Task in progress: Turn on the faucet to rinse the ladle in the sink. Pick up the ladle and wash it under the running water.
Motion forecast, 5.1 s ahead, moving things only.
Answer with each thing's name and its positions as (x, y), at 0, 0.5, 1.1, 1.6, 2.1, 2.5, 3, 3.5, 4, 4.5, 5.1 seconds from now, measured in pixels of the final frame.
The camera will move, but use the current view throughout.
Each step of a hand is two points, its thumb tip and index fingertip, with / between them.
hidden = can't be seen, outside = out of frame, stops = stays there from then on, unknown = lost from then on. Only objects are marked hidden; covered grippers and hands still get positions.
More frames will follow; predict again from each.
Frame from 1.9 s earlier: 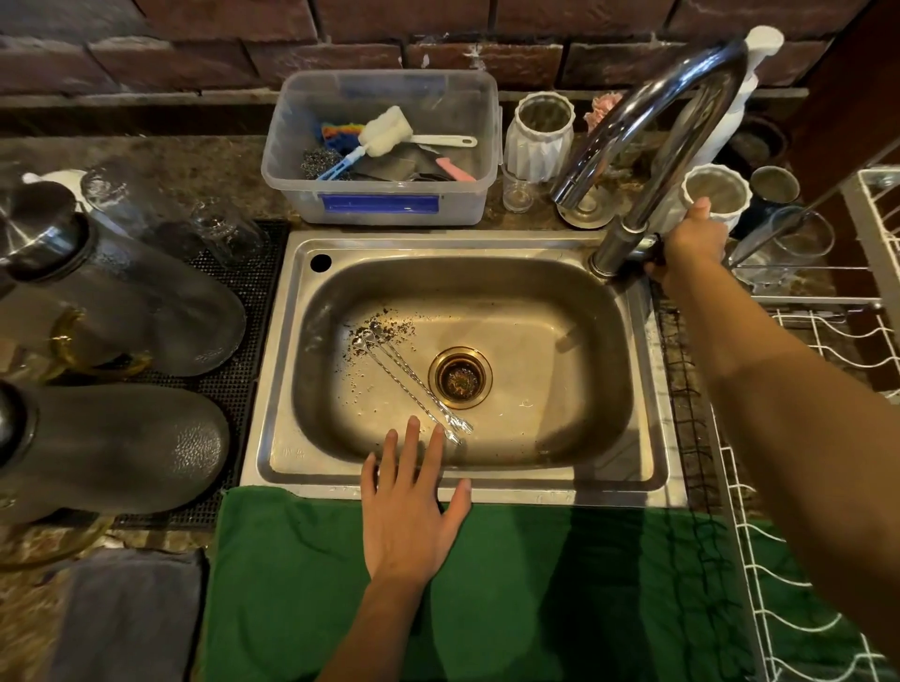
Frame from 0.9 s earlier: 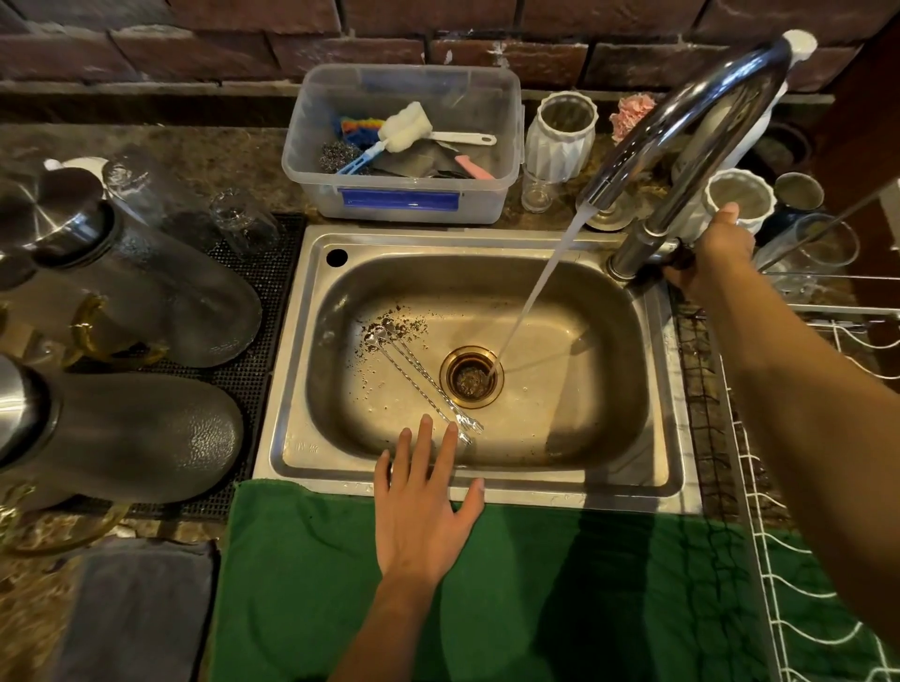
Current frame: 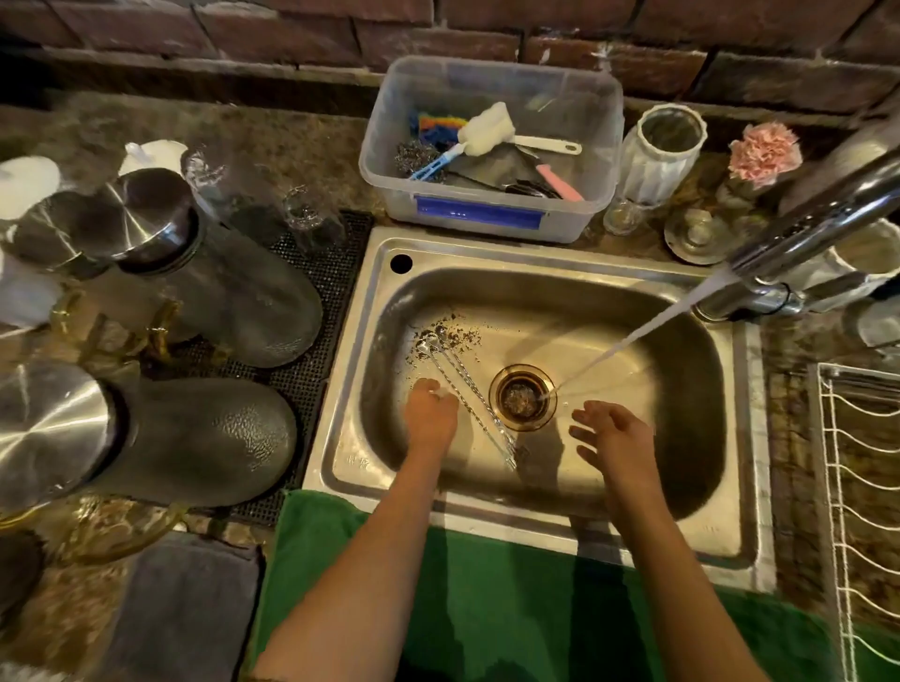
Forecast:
twisted steel bar spoon with fork end: (475, 391) (474, 392) (503, 390) (626, 422) (724, 451) (715, 450) (711, 444) (721, 455) (719, 423) (648, 363) (558, 363)
left hand: (450, 397)/(442, 387) (459, 381)/(448, 384) (491, 370)/(486, 370) (603, 401)/(592, 409) (623, 382)/(624, 377) (619, 364)/(617, 352) (609, 350)/(609, 349) (591, 345)/(608, 366) (604, 358)/(614, 361) (553, 359)/(559, 357) (471, 375)/(479, 367)
right hand: (589, 407)/(579, 403) (570, 410)/(556, 405) (529, 439)/(507, 446) (637, 410)/(627, 408) (731, 448)/(724, 441) (728, 445)/(716, 437) (729, 437)/(701, 428) (738, 443)/(710, 432) (688, 394)/(669, 384) (585, 347)/(582, 344) (606, 352)/(607, 344)

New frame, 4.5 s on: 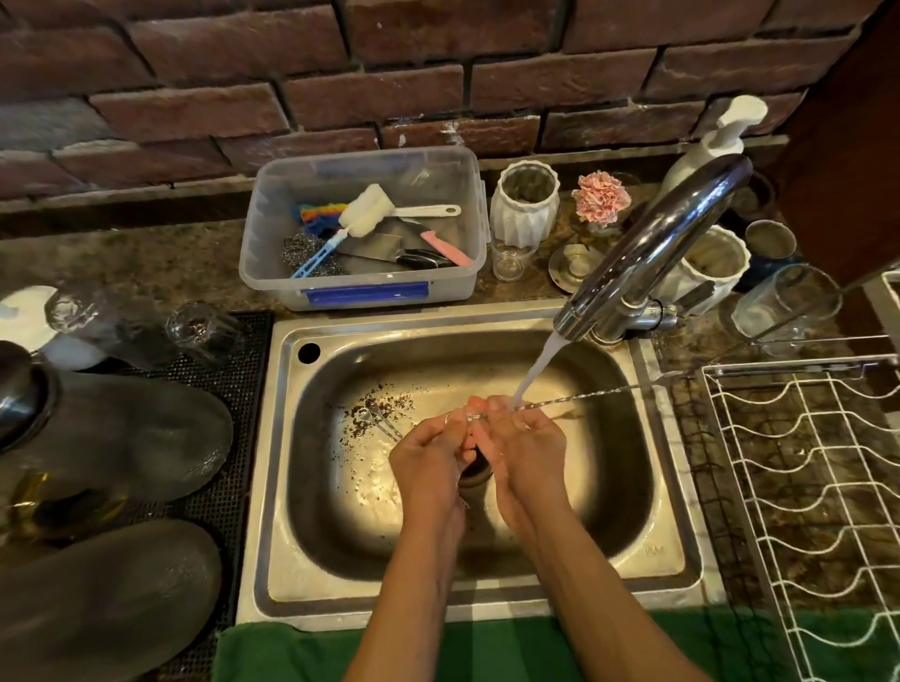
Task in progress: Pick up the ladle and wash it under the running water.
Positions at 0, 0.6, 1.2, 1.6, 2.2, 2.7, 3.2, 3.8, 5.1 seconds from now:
twisted steel bar spoon with fork end: (555, 402) (476, 419) (438, 443) (430, 450) (425, 452) (448, 446) (465, 439) (525, 398) (518, 408)
left hand: (464, 422)/(467, 420) (389, 456)/(394, 446) (342, 485)/(348, 476) (329, 495)/(335, 487) (321, 502)/(324, 493) (365, 502)/(375, 494) (372, 488)/(383, 483) (438, 447)/(445, 439) (514, 408)/(516, 399)
right hand: (488, 406)/(484, 404) (510, 404)/(507, 398) (527, 397)/(510, 405) (537, 390)/(517, 405) (529, 395)/(509, 420) (502, 414)/(488, 425) (499, 410)/(486, 416) (472, 411)/(467, 412) (557, 409)/(552, 402)

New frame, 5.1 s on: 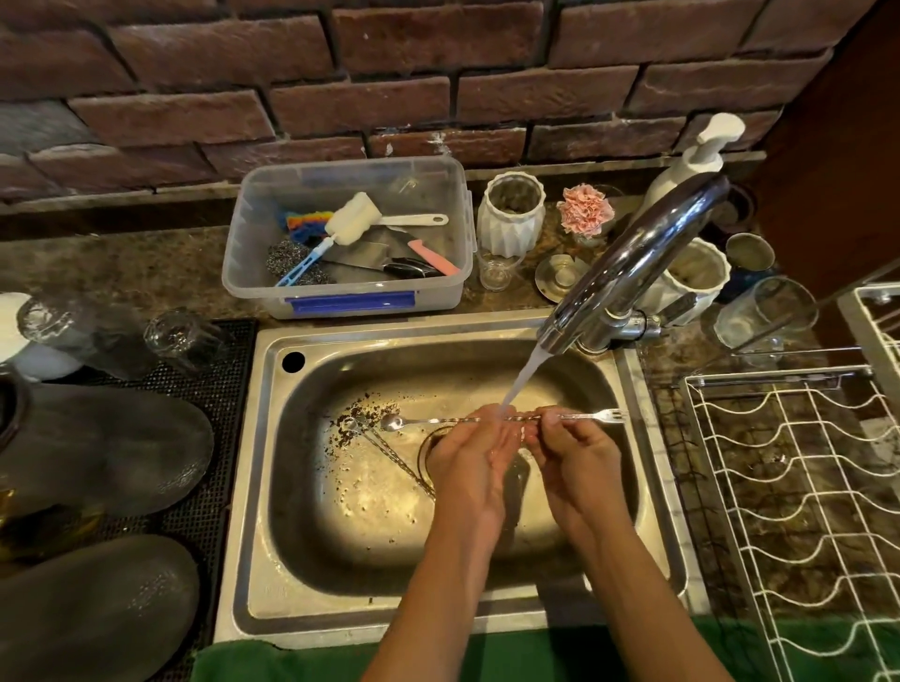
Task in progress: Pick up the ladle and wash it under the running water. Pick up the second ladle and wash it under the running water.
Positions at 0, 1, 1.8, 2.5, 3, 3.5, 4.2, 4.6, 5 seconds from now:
twisted steel bar spoon with fork end: (503, 419) (581, 427) (500, 420) (403, 451) (428, 452) (495, 447) (506, 449) (497, 444) (483, 431)
left hand: (500, 419)/(501, 410) (470, 409)/(497, 413) (394, 433)/(408, 421) (315, 475)/(332, 462) (417, 445)/(429, 439) (491, 437)/(498, 443) (399, 471)/(405, 468) (385, 462)/(385, 462) (395, 437)/(389, 455)
right hand: (542, 419)/(537, 413) (618, 426)/(621, 427) (545, 403)/(530, 399) (513, 402)/(489, 406) (534, 423)/(512, 439) (499, 474)/(485, 483) (514, 467)/(504, 462) (508, 464)/(501, 465) (510, 464)/(501, 471)

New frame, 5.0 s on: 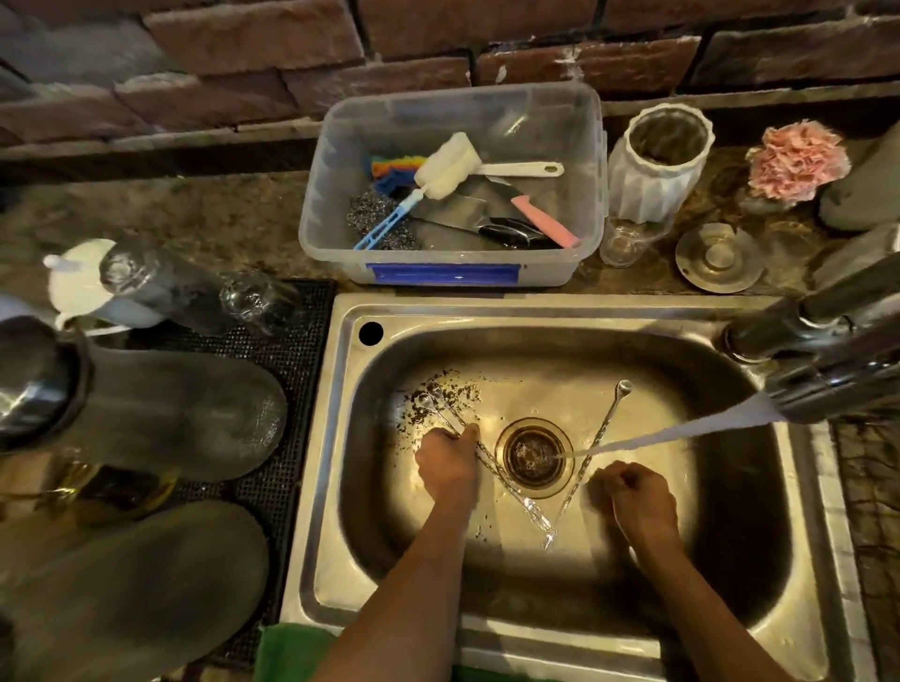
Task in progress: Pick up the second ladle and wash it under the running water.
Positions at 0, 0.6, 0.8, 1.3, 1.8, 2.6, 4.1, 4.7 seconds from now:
twisted steel bar spoon with fork end: (485, 460) (488, 450) (532, 464) (769, 556) (835, 575) (830, 575) (578, 477) (506, 506)
left hand: (472, 424)/(465, 443) (470, 435)/(473, 441) (502, 447)/(508, 451) (655, 488)/(654, 477) (623, 435)/(631, 430) (602, 416)/(644, 443) (441, 466)/(458, 471) (366, 500)/(379, 503)
right hand: (605, 475)/(595, 483) (591, 509)/(580, 520) (560, 535)/(547, 534) (745, 521)/(725, 510) (799, 540)/(754, 514) (777, 532)/(755, 518) (596, 432)/(597, 429) (607, 414)/(614, 455)

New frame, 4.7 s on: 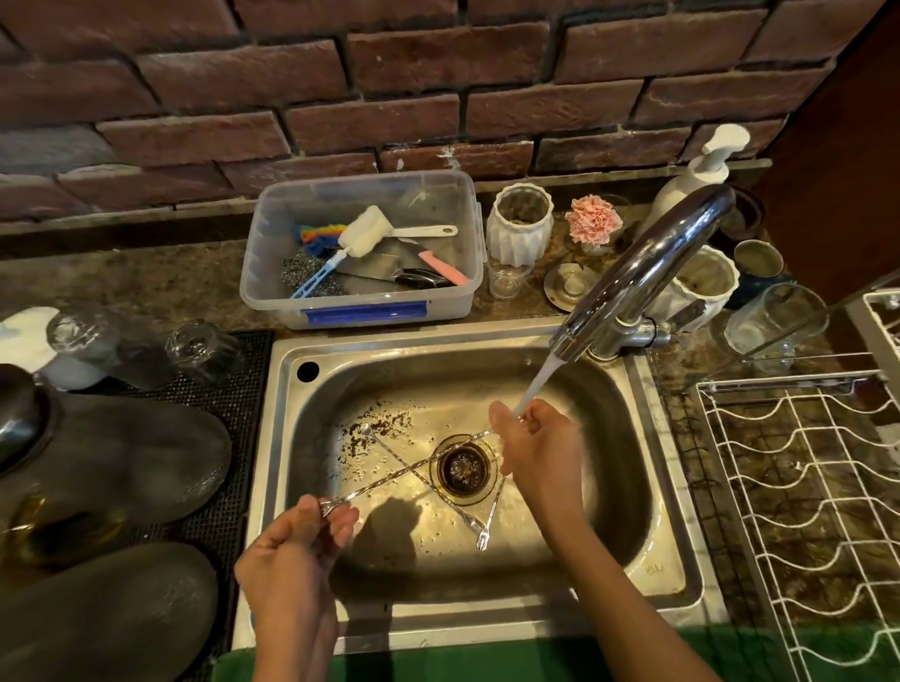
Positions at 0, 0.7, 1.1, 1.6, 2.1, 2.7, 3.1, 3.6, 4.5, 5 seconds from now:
twisted steel bar spoon with fork end: (419, 464) (474, 438) (505, 424) (553, 411) (547, 416) (576, 416) (634, 435) (492, 413) (419, 450) (517, 441)
left hand: (311, 503)/(324, 503) (371, 473)/(388, 462) (397, 439)/(405, 420) (488, 415)/(493, 411) (509, 422)/(515, 421) (462, 405)/(490, 407) (517, 410)/(532, 415) (373, 441)/(403, 436) (304, 478)/(336, 473) (493, 430)/(513, 431)
right hand: (498, 403)/(508, 434) (512, 422)/(502, 432) (540, 414)/(525, 420) (578, 416)/(565, 416) (580, 421)/(566, 421) (607, 422)/(589, 427) (661, 447)/(644, 449) (501, 419)/(495, 419) (506, 424)/(505, 430) (540, 462)/(530, 485)

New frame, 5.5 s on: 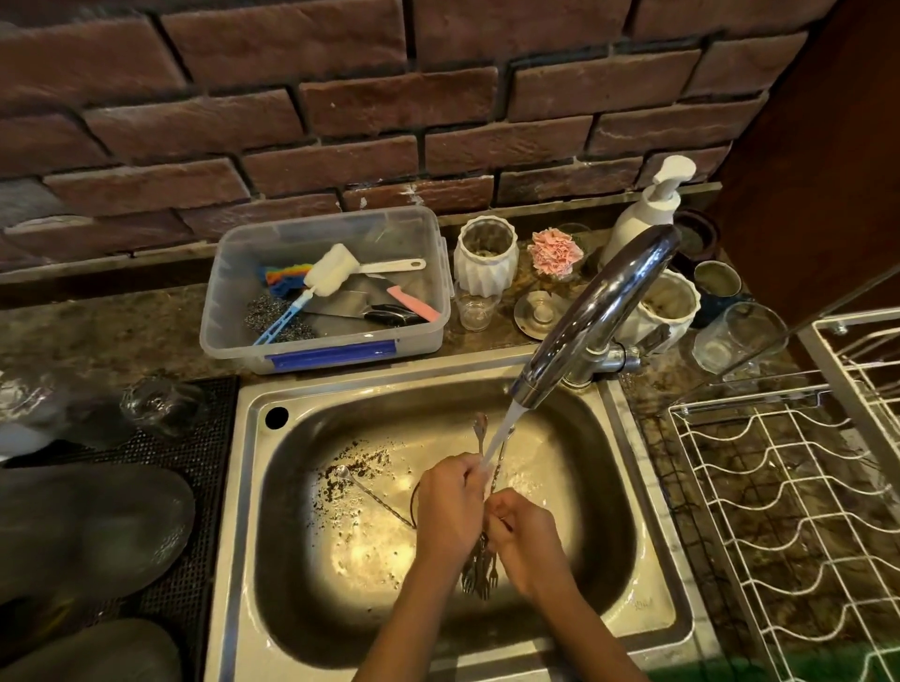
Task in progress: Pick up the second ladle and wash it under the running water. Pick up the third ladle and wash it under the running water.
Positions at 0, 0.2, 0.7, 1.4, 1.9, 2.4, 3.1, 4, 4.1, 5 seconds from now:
twisted steel bar spoon with fork end: (482, 503) (480, 504) (487, 489) (486, 482) stops
twisted steel bar spoon with fork end: (398, 515) (398, 515) (398, 515) (376, 504) (447, 498) (571, 524) (609, 525) (604, 541) (612, 545) (614, 521)
left hand: (486, 459)/(495, 474) (486, 470)/(496, 482) (392, 525)/(396, 524) (393, 509)/(390, 517) (467, 486)/(469, 493) (507, 469)/(507, 468) (467, 438)/(491, 442) (466, 440)/(487, 448) (489, 451)/(492, 444) (465, 461)/(483, 467)
right hand: (500, 513)/(488, 534) (495, 515)/(486, 528) (514, 503)/(509, 498) (509, 503)/(502, 515) (503, 519)/(492, 512) (570, 490)/(555, 491) (605, 501)/(588, 501) (593, 514)/(573, 509) (599, 517)/(579, 512) (559, 482)/(534, 481)

